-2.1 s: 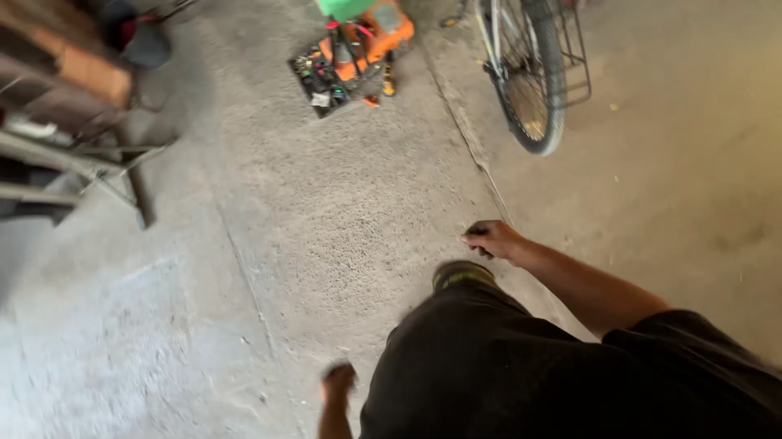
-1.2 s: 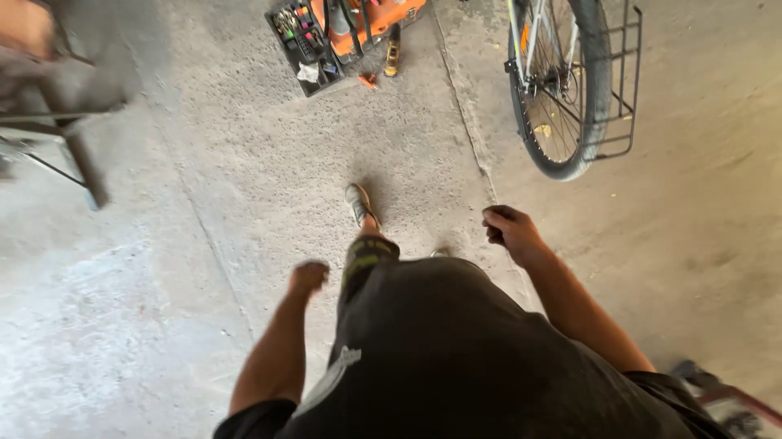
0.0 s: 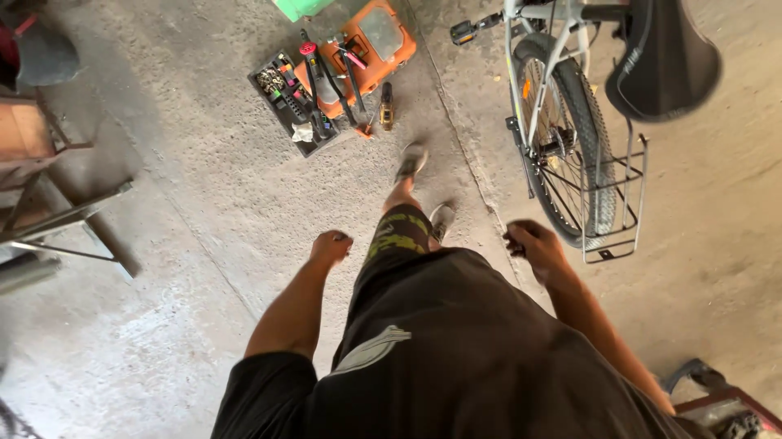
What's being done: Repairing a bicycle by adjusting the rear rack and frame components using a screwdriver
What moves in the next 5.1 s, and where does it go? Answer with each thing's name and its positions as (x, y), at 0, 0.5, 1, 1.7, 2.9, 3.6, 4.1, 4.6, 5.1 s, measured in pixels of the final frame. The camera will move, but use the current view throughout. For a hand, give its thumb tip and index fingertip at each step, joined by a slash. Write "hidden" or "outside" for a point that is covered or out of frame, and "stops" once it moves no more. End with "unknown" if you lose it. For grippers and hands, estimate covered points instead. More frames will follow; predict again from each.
red folding hex key set: (354, 59) (354, 59) (358, 65) (447, 64) (572, 102) (559, 92) (492, 107) (478, 133) (472, 135)
black metal bicycle rack: (615, 201) (615, 201) (615, 201) (615, 201) (613, 176) (603, 163) (611, 173) stops
left hand: (356, 243)/(350, 240) (370, 94)/(362, 99) (360, 51)/(351, 53) (444, 51)/(448, 50) (582, 116)/(587, 94) (575, 103)/(569, 89) (506, 122)/(499, 111) (494, 140)/(489, 145) (484, 144)/(479, 145)
right hand: (511, 227)/(511, 226) (496, 217)/(496, 222) (499, 180)/(500, 180) (664, 169)/(669, 173) (637, 116)/(647, 119) (626, 106)/(635, 110) (632, 93)/(636, 98) (515, 145)/(520, 143) (488, 139)/(494, 137)

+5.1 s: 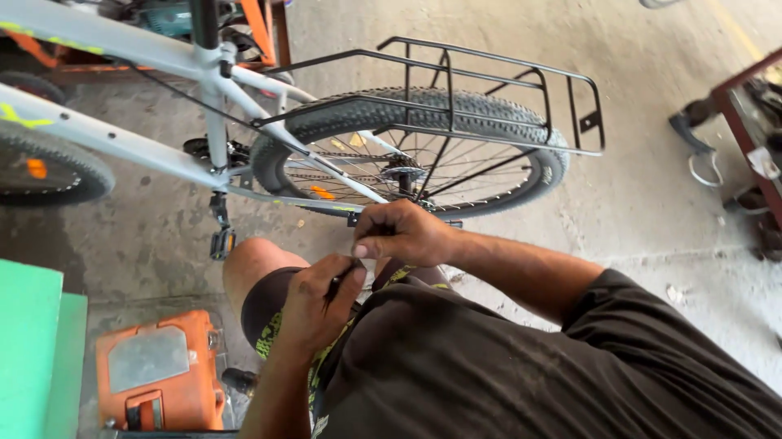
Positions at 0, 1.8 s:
red folding hex key set: (336, 283) (225, 139)
left hand: (362, 268)/(361, 276) (252, 123)/(235, 127)

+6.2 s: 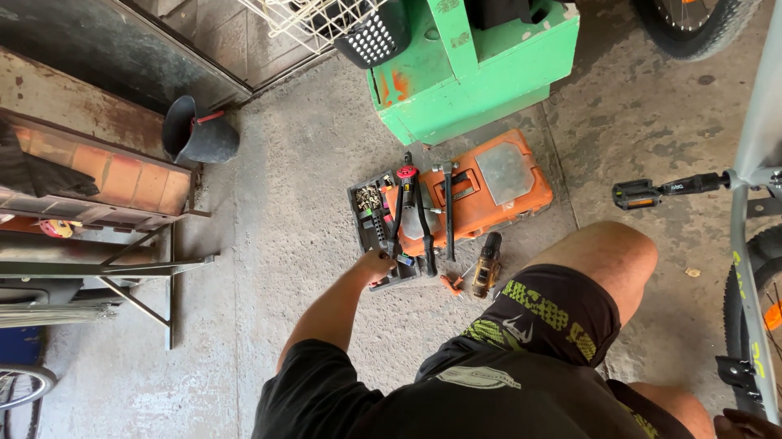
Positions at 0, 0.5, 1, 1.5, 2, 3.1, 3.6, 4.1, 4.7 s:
red folding hex key set: hidden hidden hidden (143, 403) outside outside outside outside outside
left hand: (393, 264)/(390, 268) (400, 262)/(397, 260) (377, 201)/(379, 198) (158, 362)/(180, 371) outside outside outside outside outside

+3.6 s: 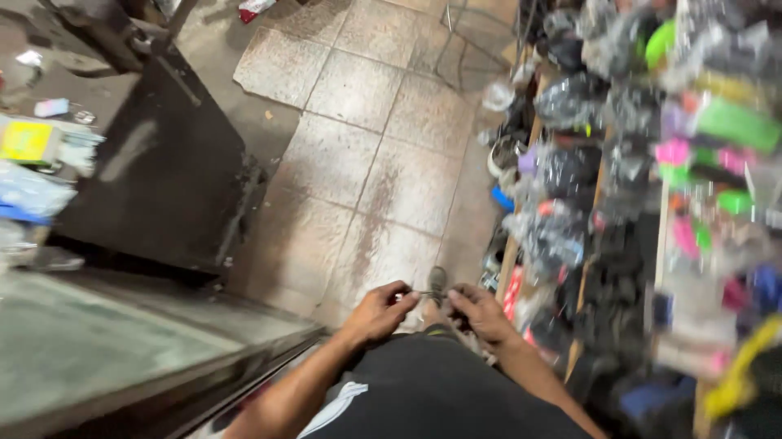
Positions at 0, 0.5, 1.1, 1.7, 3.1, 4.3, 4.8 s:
red folding hex key set: (397, 296) (398, 107) outside outside outside outside outside
left hand: (420, 295)/(416, 301) (416, 94)/(414, 107) outside outside outside outside outside
right hand: (449, 293)/(444, 294) (424, 107)/(420, 105) outside outside outside outside unknown

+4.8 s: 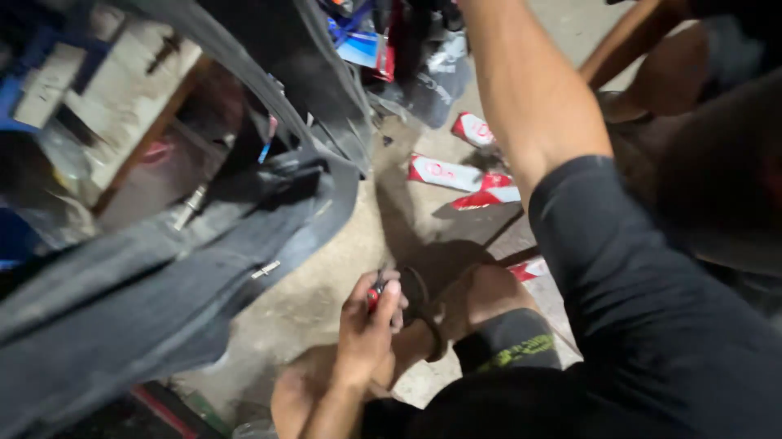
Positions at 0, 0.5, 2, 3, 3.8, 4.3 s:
red folding hex key set: (376, 294) (377, 293) hidden hidden (423, 346) (408, 328)
red and white Dini packet: hidden hidden (424, 309) (436, 311) (447, 312) (453, 309)
left hand: (393, 284)/(397, 279) (396, 284)/(396, 277) (409, 320)/(417, 298) (423, 345)/(438, 306) (418, 324)/(428, 276) (439, 323)/(434, 300)

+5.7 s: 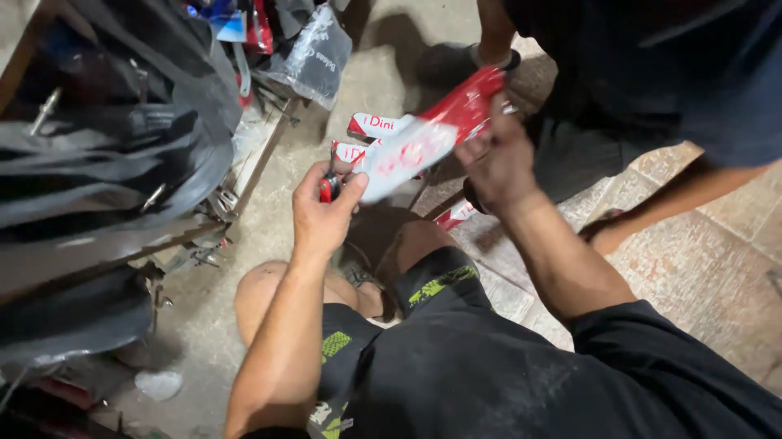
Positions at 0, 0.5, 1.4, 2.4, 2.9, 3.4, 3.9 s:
red folding hex key set: (330, 187) (339, 188) (289, 239) (289, 217) (289, 206) (271, 207) (314, 201)
red and white Dini packet: (430, 137) (520, 107) (405, 134) hidden hidden hidden hidden
bunch of red and white Dini packets: (367, 138) (367, 138) (369, 140) (376, 123) hidden hidden hidden
red and white Dini packet: (455, 216) (455, 216) (455, 216) (455, 216) (455, 216) (455, 216) (465, 201)
left hand: (365, 181)/(351, 171) (368, 182)/(358, 178) (314, 227)/(306, 225) (311, 206)/(308, 205) (311, 191)/(310, 190) (300, 202)/(294, 200) (334, 201)/(329, 193)
right hand: (492, 106)/(478, 126) (601, 101)/(581, 131) (394, 176)/(400, 126) (392, 146)/(391, 145) unknown

